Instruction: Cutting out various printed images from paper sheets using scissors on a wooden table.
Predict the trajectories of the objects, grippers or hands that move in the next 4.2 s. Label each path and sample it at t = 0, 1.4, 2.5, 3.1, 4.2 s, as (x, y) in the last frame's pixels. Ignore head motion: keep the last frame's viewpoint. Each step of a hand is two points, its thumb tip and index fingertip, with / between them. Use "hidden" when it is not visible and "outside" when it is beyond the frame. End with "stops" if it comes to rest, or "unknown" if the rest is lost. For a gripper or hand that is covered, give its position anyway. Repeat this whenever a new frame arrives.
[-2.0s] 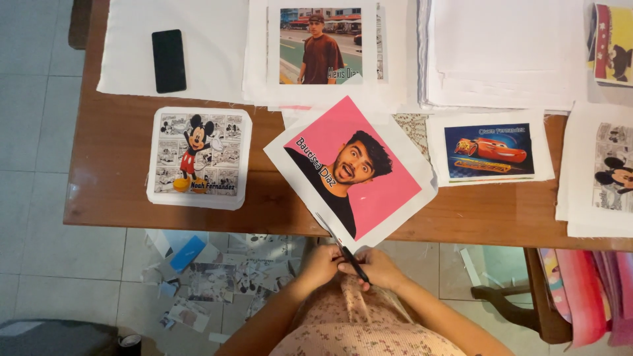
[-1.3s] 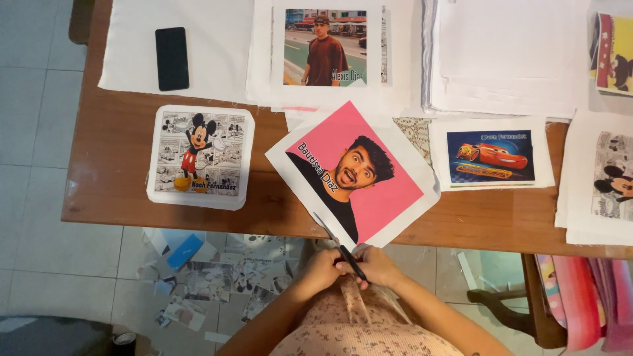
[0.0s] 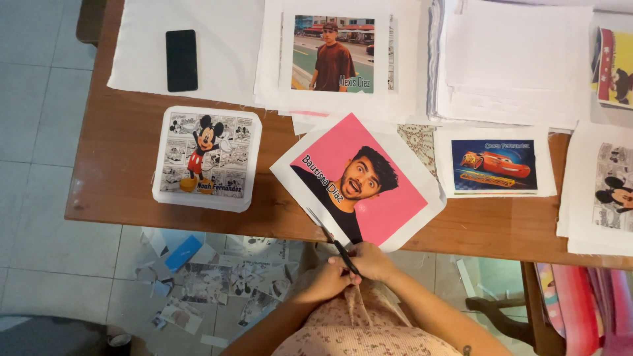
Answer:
black-handled scissors: (334, 242) (324, 235) (312, 224) (308, 221) (297, 212)
thin white trimmed strip: hidden (356, 277) (354, 270) (352, 269) (344, 261)
left hand: (350, 273)/(350, 279) (358, 279)/(348, 280) (359, 280)/(352, 281) (359, 281)/(351, 284) (357, 285)/(352, 286)
right hand: (328, 260)/(347, 273) (318, 251)/(342, 256) (309, 242)/(330, 248) (304, 240)/(324, 246) (290, 229)/(314, 240)

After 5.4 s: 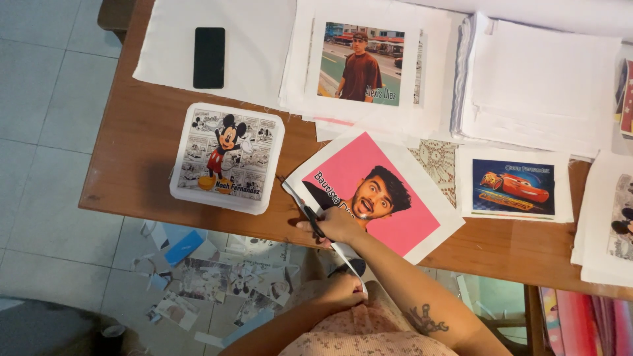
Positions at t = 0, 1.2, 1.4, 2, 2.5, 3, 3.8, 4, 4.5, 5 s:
black-handled scissors: (307, 211) (302, 205) (354, 188) (398, 228) (401, 209) (437, 203) (451, 178) (454, 224) (414, 294) (394, 297)
pink portrait print: (371, 198) (371, 198) (372, 198) (382, 208) (356, 210) (363, 214) (364, 177) stops
thin white trimmed strip: (344, 260) (340, 255) (315, 251) hidden hidden hidden hidden hidden hidden hidden
left hand: (367, 298)/(356, 301) (355, 298)/(354, 301) (293, 273)/(290, 290) (346, 232)/(342, 210) (347, 225)/(351, 204) (314, 174)/(314, 154) (351, 114)/(353, 96) (331, 172)/(320, 159) (331, 244)/(326, 240) (353, 253)/(347, 259)
right hand: (296, 224)/(321, 238) (295, 223)/(317, 230) (341, 201)/(361, 209) (410, 253)/(422, 236) (411, 231)/(415, 212) (436, 219)/(447, 204) (444, 200)/(451, 199) (438, 232)/(448, 236) (410, 311)/(421, 323) (393, 318)/(410, 328)

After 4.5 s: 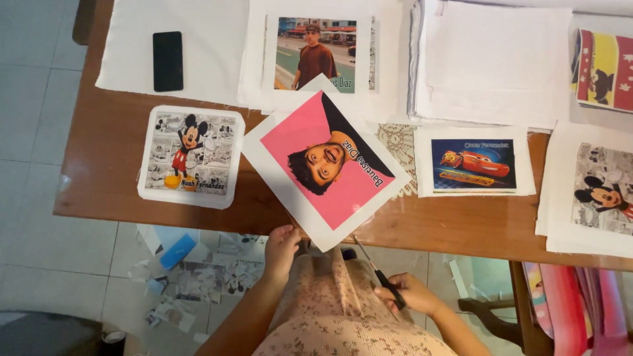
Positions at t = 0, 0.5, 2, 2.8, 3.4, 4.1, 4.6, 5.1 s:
black-handled scissors: (379, 274) (360, 278) (348, 274) (348, 275) (345, 270) (342, 265) (340, 263) (337, 260)
left hand: (296, 231)/(293, 228) (317, 238)/(316, 245) (328, 247)/(324, 247) (328, 247)/(326, 248) (333, 250)/(330, 250) (332, 252)/(332, 251) (332, 257)/(332, 256) (336, 261)/(337, 258)
right hand: (375, 290)/(387, 301) (358, 298)/(375, 307) (342, 296)/(353, 299) (344, 297)/(355, 300) (336, 289)/(352, 294) (334, 286)/(353, 290) (330, 284)/(350, 288) (327, 281)/(346, 284)

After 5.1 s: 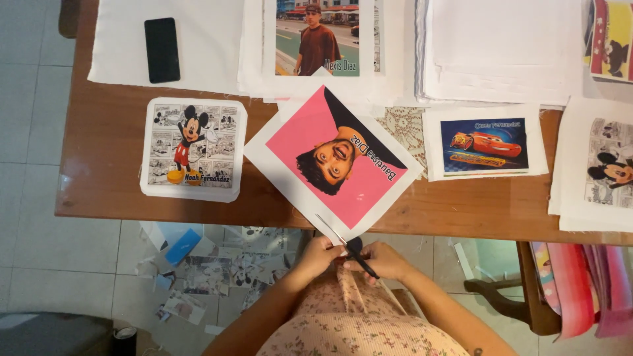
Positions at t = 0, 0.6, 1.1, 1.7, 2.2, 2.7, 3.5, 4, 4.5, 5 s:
black-handled scissors: (349, 248) (346, 245) (343, 242) (341, 240) (338, 237) (334, 234) (326, 229) (325, 227) (321, 224) (320, 222)
pink portrait print: (333, 157) (335, 159) (335, 161) (336, 163) (337, 165) (337, 167) (338, 168) stops
left hand: (347, 249)/(348, 246) (348, 251)/(348, 250) (351, 250)/(352, 251) (354, 256)/(355, 254) (351, 256)/(353, 258) (351, 261)/(352, 255) (349, 256)/(355, 259) (355, 255)/(351, 259) (356, 254)/(353, 257) (355, 257)/(344, 256)
right hand: (341, 269)/(360, 272) (345, 269)/(357, 269) (338, 266)/(355, 266) (347, 264)/(353, 265) (346, 260)/(351, 261) (341, 256)/(345, 259) (323, 247)/(342, 251) (320, 244)/(344, 247) (318, 242)/(346, 240) (316, 239)/(344, 236)

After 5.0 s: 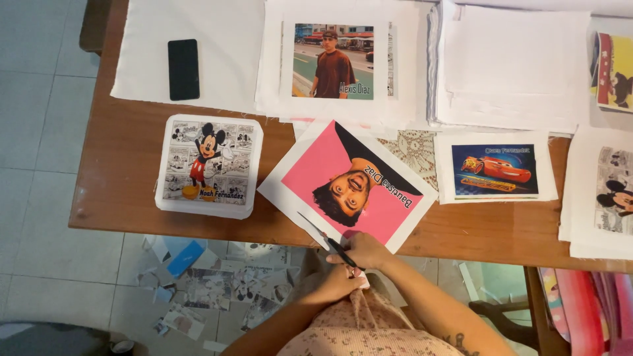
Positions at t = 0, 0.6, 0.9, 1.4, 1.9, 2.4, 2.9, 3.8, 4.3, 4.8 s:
black-handled scissors: (330, 242) (326, 239) (323, 236) (318, 233) (314, 231) (308, 227) (304, 224) (294, 217) (291, 215) (288, 212)
wider white trimmed strip: (362, 280) (361, 276) (360, 274) (359, 272) (356, 269) (353, 266) (350, 263) (343, 259) (339, 256) (334, 253)
left hand: (363, 277)/(353, 276) (363, 277)/(361, 269) (364, 279)/(363, 262) (366, 280)/(355, 272) (366, 279)/(349, 281) (364, 281)/(360, 285) (364, 283)/(366, 287) (362, 281)/(359, 283) (362, 282)/(355, 282) (362, 285)/(356, 278)
right hand: (327, 259)/(355, 257) (320, 255)/(347, 260) (319, 254)/(345, 258) (314, 251)/(341, 258) (309, 248)/(336, 255) (304, 243)/(331, 251) (299, 242)/(320, 248) (290, 237)/(314, 244) (287, 232)/(310, 239) (283, 229)/(307, 236)

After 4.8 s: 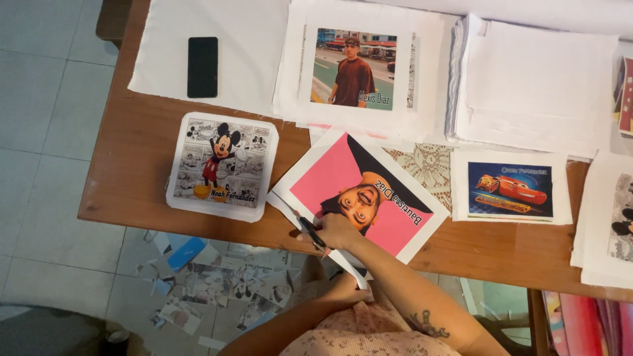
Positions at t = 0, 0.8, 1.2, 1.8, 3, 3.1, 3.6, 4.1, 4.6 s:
black-handled scissors: (302, 220) (298, 216) (295, 216) (293, 214) (402, 219) (402, 221) (425, 226) (432, 232) (429, 223)
pink portrait print: (359, 204) (359, 204) (359, 204) (358, 204) (359, 209) (359, 207) (381, 207) (390, 234) (386, 224)
wider white trimmed strip: (342, 261) (337, 258) (334, 256) (330, 256) hidden hidden hidden hidden hidden
left hand: (369, 296)/(363, 288) (368, 296)/(365, 286) (373, 296)/(371, 275) (360, 296)/(357, 298) (337, 137)/(324, 127) (337, 139)/(332, 135) (374, 167)/(349, 164) (400, 209)/(372, 210) (396, 201)/(378, 209)
right hand: (296, 236)/(320, 244) (290, 231)/(314, 237) (287, 232)/(313, 236) (285, 234)/(310, 238) (397, 240)/(407, 243) (404, 247)/(407, 238) (408, 244)/(423, 254) (421, 270)/(454, 258) (419, 261)/(452, 249)

